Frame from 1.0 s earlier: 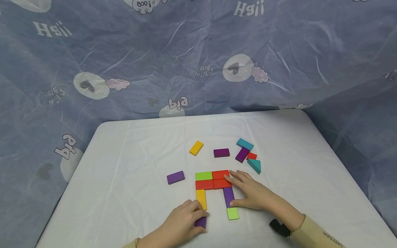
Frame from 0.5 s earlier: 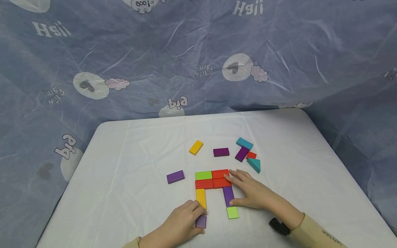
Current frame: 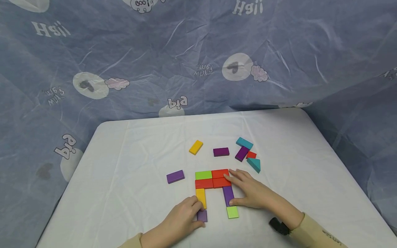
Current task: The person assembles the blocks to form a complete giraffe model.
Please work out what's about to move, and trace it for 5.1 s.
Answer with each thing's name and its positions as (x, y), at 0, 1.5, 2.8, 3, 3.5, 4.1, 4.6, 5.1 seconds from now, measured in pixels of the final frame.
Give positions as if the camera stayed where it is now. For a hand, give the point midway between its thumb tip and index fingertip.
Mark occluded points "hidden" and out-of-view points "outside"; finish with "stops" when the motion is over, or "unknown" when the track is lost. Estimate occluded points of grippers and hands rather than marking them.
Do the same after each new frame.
dark purple rectangular block: (221, 152) (221, 152) (221, 152) (221, 152) (221, 152) (221, 152) (235, 165) (241, 172)
left hand: (208, 220) (207, 196) stops

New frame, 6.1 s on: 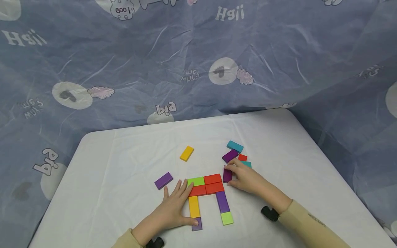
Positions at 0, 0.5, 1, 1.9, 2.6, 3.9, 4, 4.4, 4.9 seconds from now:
dark purple rectangular block: (230, 156) (230, 156) (230, 156) (230, 156) (227, 157) (222, 159) stops
right hand: (231, 176) (230, 175) (230, 175) (228, 174) (233, 156) (226, 160) (226, 160) (227, 161) (226, 166)

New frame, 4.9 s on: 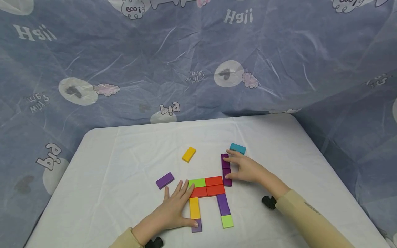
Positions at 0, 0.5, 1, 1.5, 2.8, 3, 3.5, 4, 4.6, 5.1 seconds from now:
yellow rectangular block: (189, 154) (189, 154) (189, 154) (189, 154) (189, 154) (189, 154) (189, 154) (188, 155) (202, 144) (220, 142)
right hand: (229, 168) (231, 177) (231, 176) (231, 176) (223, 163) (213, 154) (196, 154) (194, 156) (208, 146) (226, 143)

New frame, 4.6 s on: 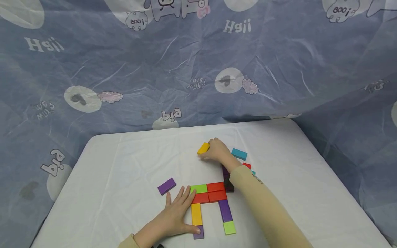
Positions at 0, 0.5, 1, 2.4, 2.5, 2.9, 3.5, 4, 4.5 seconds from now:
yellow rectangular block: (203, 149) (221, 147) (222, 148) (223, 152) stops
right hand: (209, 151) (227, 148) (225, 146) (228, 150) unknown

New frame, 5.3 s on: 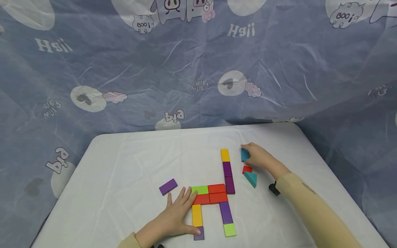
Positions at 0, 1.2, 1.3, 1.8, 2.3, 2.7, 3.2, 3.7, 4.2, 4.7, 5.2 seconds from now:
blue rectangular block: (245, 154) (230, 143) (230, 143) (229, 143) (225, 143) stops
right hand: (247, 154) (234, 144) (233, 144) (231, 144) (229, 145) (228, 145) (228, 145) (228, 146) (231, 144) (242, 164) (248, 172)

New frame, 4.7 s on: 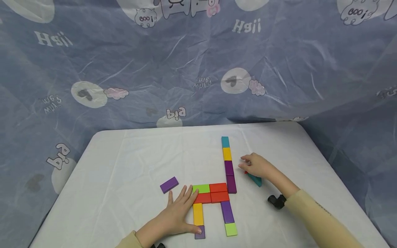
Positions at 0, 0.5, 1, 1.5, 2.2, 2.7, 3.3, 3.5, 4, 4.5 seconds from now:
small red square block: (247, 172) (248, 168) (243, 159) (238, 140) (233, 136) (231, 136) (225, 134) stops
right hand: (245, 163) (250, 172) (246, 162) (243, 141) (240, 137) (235, 137) (229, 136) stops

